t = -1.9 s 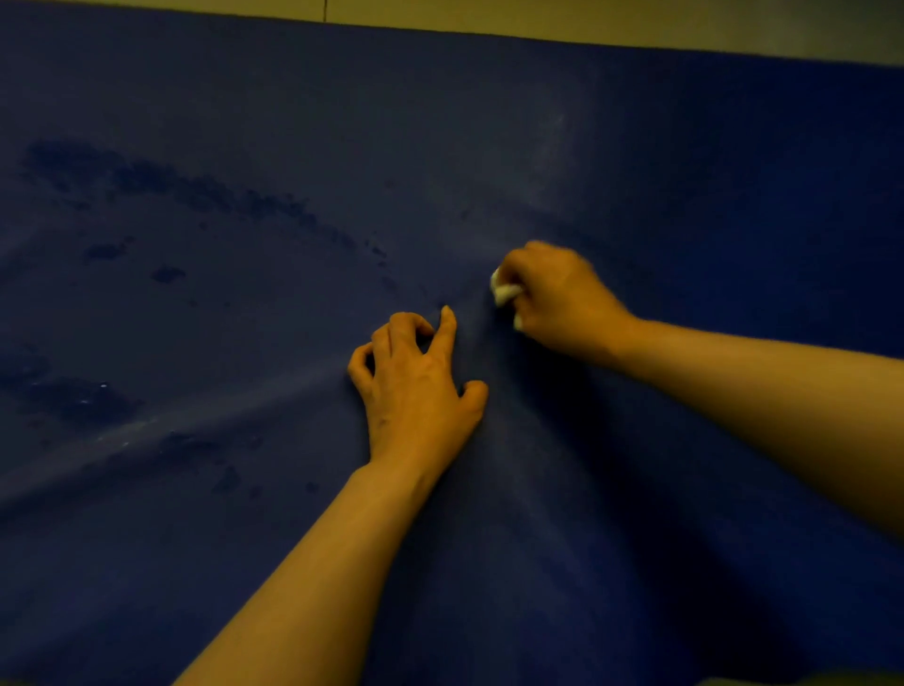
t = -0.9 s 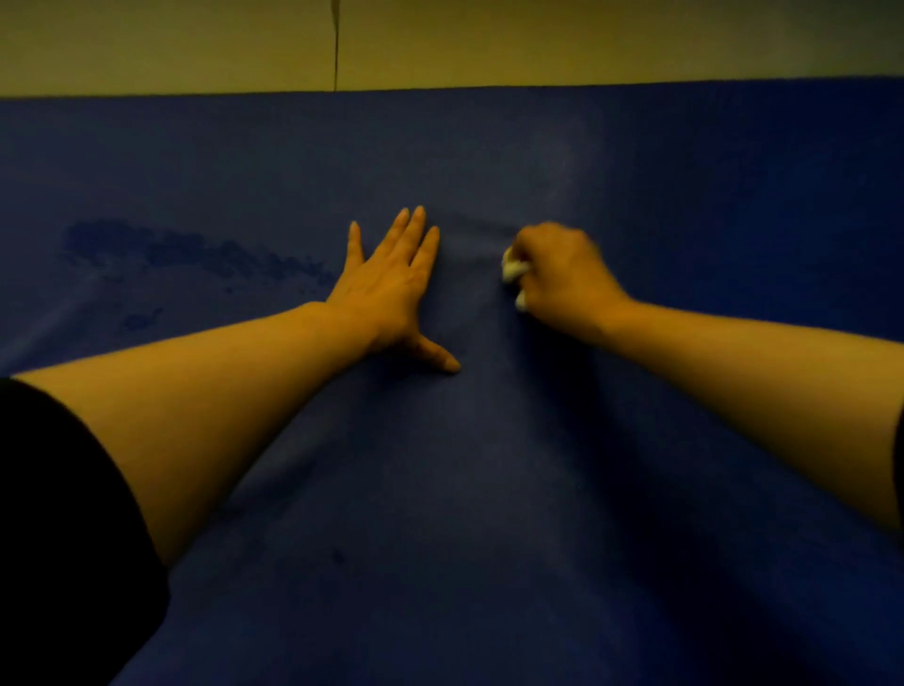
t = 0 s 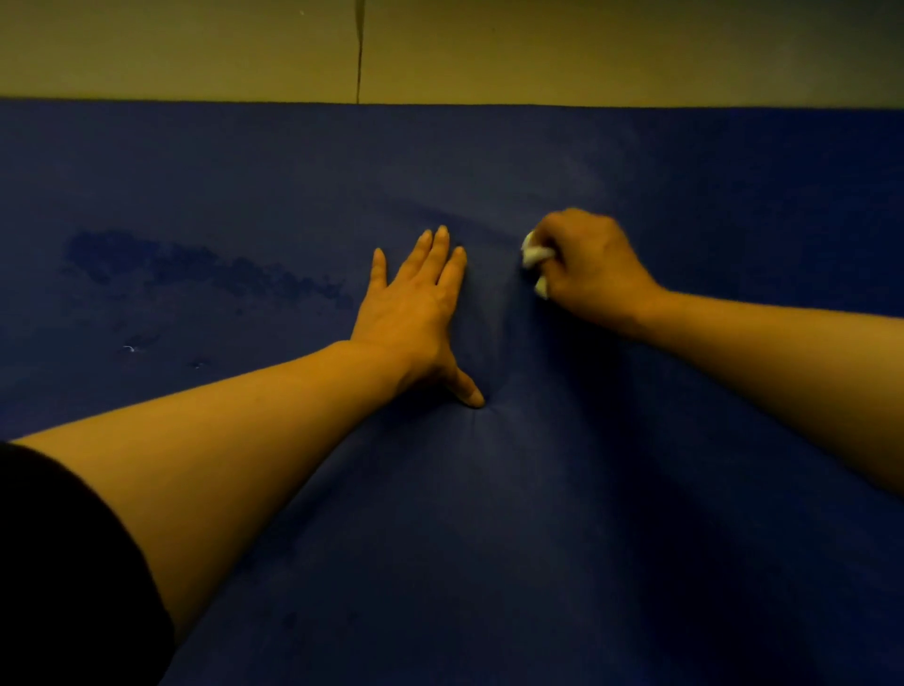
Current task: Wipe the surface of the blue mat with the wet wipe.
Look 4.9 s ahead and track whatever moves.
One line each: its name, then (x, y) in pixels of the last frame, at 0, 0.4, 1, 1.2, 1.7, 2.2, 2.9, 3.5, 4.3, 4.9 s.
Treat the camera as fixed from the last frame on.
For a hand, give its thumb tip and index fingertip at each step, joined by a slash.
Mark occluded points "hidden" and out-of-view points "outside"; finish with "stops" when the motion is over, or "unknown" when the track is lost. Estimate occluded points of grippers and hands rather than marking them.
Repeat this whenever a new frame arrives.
crumpled white wet wipe: (534, 255) (508, 261) (567, 183) (509, 209) (491, 179) (475, 159) (589, 102) (493, 100) (467, 138) (468, 166)
left hand: (481, 403)/(460, 240) (482, 402)/(458, 239) (482, 399)/(458, 237) (487, 387)/(461, 244) (457, 263)/(419, 149) (458, 265)/(422, 148) (388, 233)/(339, 125) (386, 238)/(335, 133) stops
right hand: (546, 268)/(532, 260) (524, 273)/(509, 264) (558, 203)/(565, 183) (512, 224)/(515, 206) (495, 202)/(499, 177) (477, 182)/(479, 159) (582, 113)/(589, 109) (499, 109)/(504, 100) (479, 147)/(473, 134) (480, 169)/(480, 157)

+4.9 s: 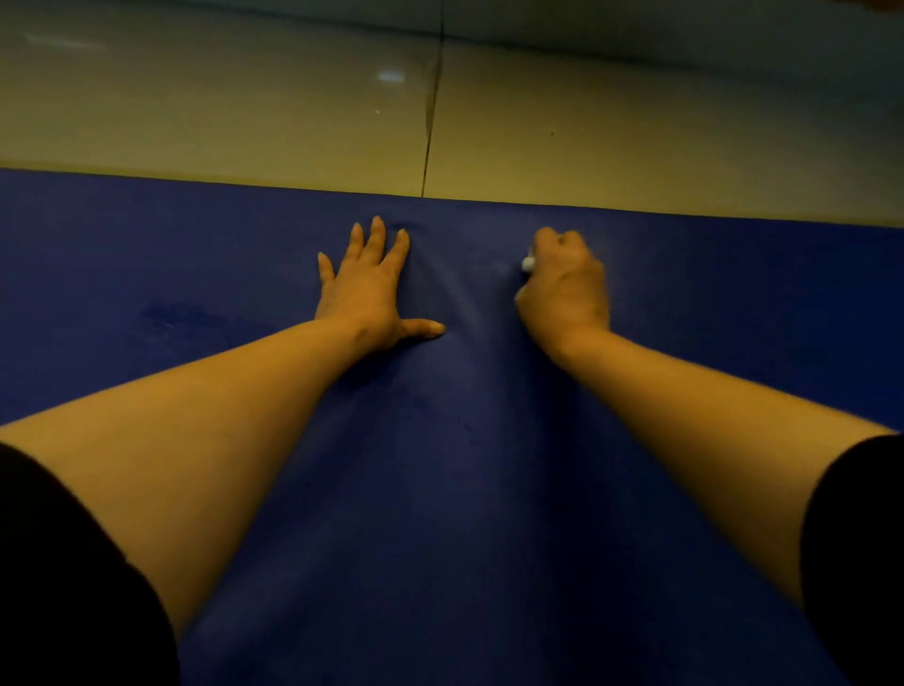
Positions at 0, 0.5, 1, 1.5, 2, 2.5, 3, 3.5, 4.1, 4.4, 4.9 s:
crumpled white wet wipe: (528, 263) (507, 293) (503, 324) (491, 351) (492, 370) (507, 381) (533, 401) (525, 445) (480, 517) (602, 508) (589, 543)
left hand: (440, 323)/(401, 223) (440, 320)/(399, 226) (421, 472)/(415, 303) (426, 473)/(414, 296) (427, 470)/(414, 295) (428, 467)/(414, 296) (427, 464)/(415, 294) (425, 464)/(427, 339) (422, 561)/(443, 479) (455, 605)/(446, 512) (463, 679)/(455, 564)
right hand: (541, 267)/(540, 255) (515, 298)/(519, 292) (506, 323)/(512, 321) (492, 373)/(499, 355) (493, 388)/(499, 370) (516, 407)/(509, 389) (533, 431)/(533, 409) (532, 484)/(528, 461) (489, 540)/(485, 516) (610, 531)/(611, 509) (595, 569)/(602, 543)

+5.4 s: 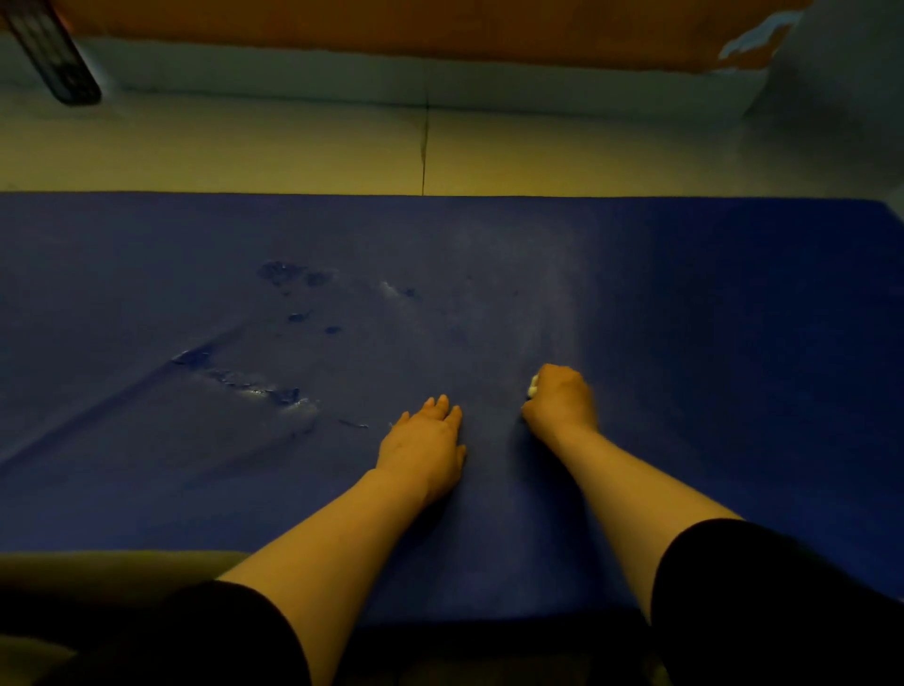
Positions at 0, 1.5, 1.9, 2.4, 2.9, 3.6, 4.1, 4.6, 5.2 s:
crumpled white wet wipe: (533, 388) (565, 442) (551, 461) (542, 485) (549, 515) (632, 537) (587, 531) (545, 526) (511, 491)
left hand: (463, 442)/(456, 396) (455, 498)/(447, 444) (453, 507)/(449, 452) (452, 513)/(449, 459) (453, 520)/(451, 467) (458, 532)/(458, 474) (416, 542)/(433, 484) (396, 536)/(405, 481) (391, 517)/(392, 465)
right hand: (536, 400)/(538, 392) (576, 453)/(577, 440) (558, 476)/(557, 462) (552, 498)/(549, 483) (558, 529)/(555, 513) (642, 558)/(646, 543) (592, 559)/(603, 546) (558, 530)/(561, 517) (521, 495)/(526, 486)

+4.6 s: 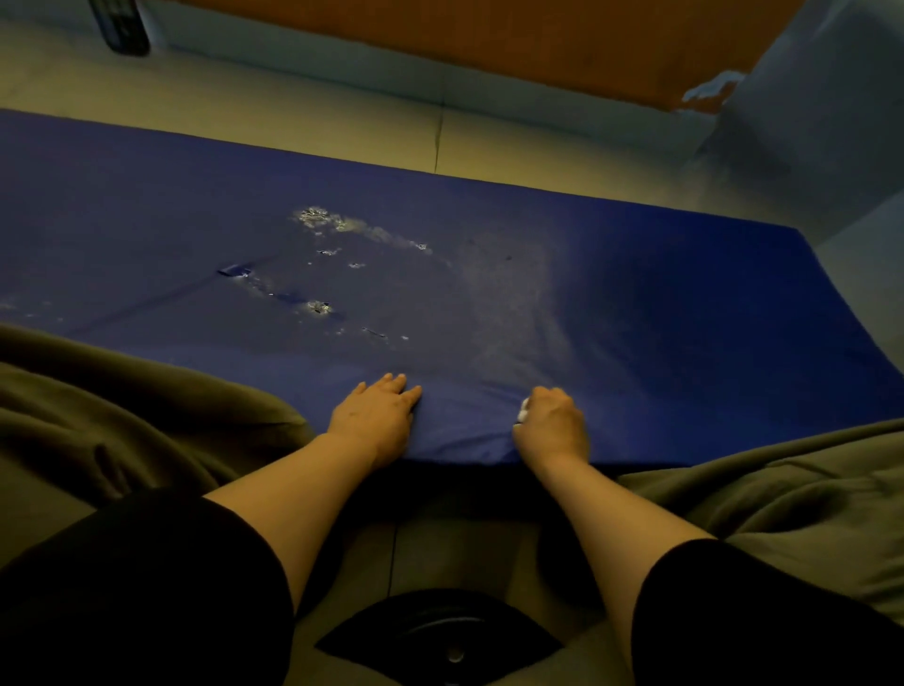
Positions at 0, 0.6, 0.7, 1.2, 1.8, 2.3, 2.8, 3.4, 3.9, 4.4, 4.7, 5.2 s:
crumpled white wet wipe: (523, 412) (498, 390) (454, 388) (441, 368) (402, 360) (420, 353) (418, 338) (415, 329) (423, 316) (433, 294) (415, 289) (415, 273)
left hand: (409, 408)/(416, 376) (405, 397)/(405, 365) (405, 396)/(406, 364) (403, 390)/(403, 357) (399, 388)/(395, 353) (404, 375)/(392, 345) (408, 383)/(389, 300) (404, 388)/(390, 312) (408, 391)/(392, 311) (419, 343)/(390, 309) (401, 316)/(390, 272) (377, 294)/(396, 252)
right hand: (533, 412)/(535, 408) (506, 391)/(510, 388) (461, 389)/(465, 386) (446, 370)/(449, 368) (406, 367)/(409, 365) (427, 362)/(428, 353) (424, 346)/(422, 341) (424, 337)/(418, 336) (436, 325)/(427, 320) (445, 304)/(437, 298) (424, 298)/(420, 293) (418, 280)/(419, 272)

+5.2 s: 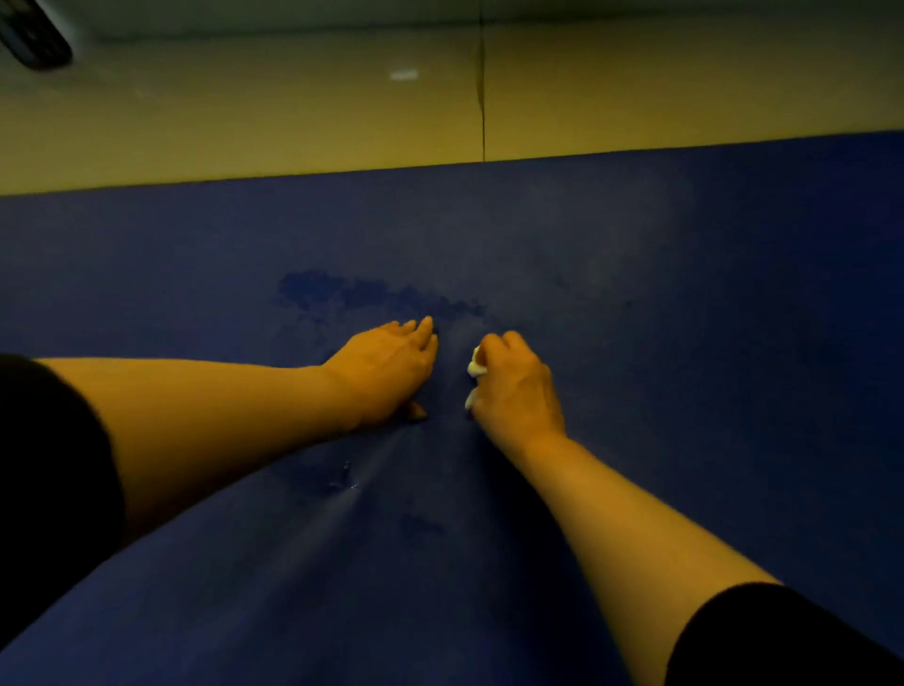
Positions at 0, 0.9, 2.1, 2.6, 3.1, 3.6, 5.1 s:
crumpled white wet wipe: (476, 365) (471, 282) (509, 199) (458, 175) (430, 162) (409, 173) (376, 254)
left hand: (422, 412)/(441, 325) (416, 360)/(432, 239) (429, 273)/(418, 199) (427, 279)/(421, 184) (405, 281)/(403, 184) (373, 301)/(356, 203) (350, 362)/(348, 250)
right hand: (482, 376)/(483, 364) (479, 299)/(471, 286) (517, 204)/(516, 198) (467, 173)/(469, 168) (435, 155)/(439, 157) (415, 164)/(420, 166) (387, 259)/(381, 254)

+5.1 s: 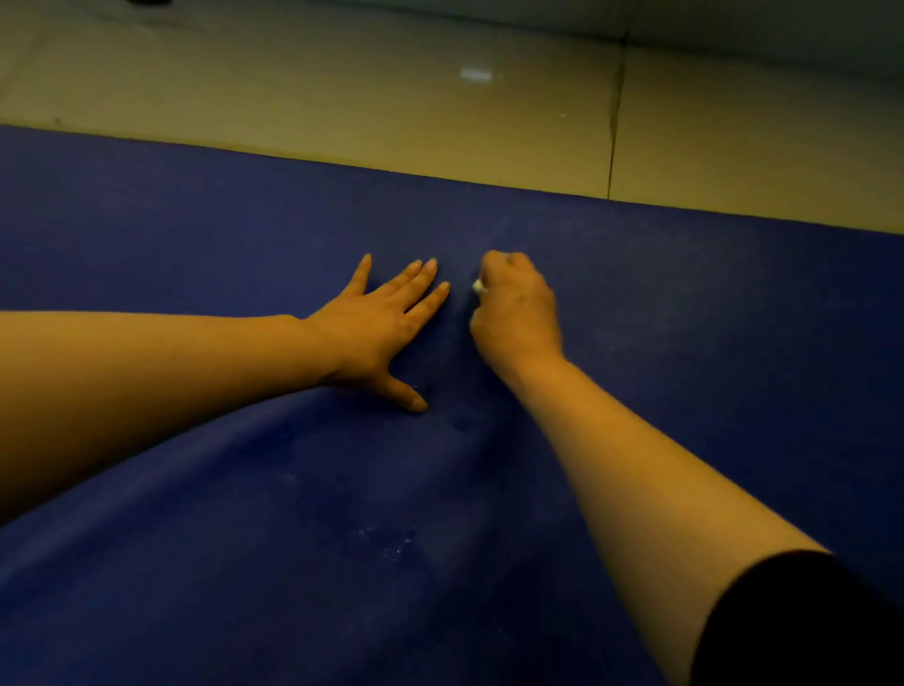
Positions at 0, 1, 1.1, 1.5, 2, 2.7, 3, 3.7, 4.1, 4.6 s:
crumpled white wet wipe: (477, 286) (446, 354) (488, 337) (450, 354) (445, 401) (585, 436) (452, 499) (515, 580) (440, 643) outside
left hand: (425, 403)/(446, 274) (396, 510)/(398, 387) (395, 509)/(401, 386) (392, 512)/(401, 387) (393, 512)/(399, 388) (394, 511)/(397, 386) (393, 506)/(393, 384) (377, 643)/(405, 562) outside/(403, 625) outside/(403, 644)
right hand: (489, 293)/(484, 288) (457, 375)/(452, 345) (500, 376)/(488, 348) (463, 402)/(456, 353) (450, 473)/(438, 421) (596, 474)/(583, 460) (451, 540)/(448, 530) (534, 612)/(519, 619) outside outside

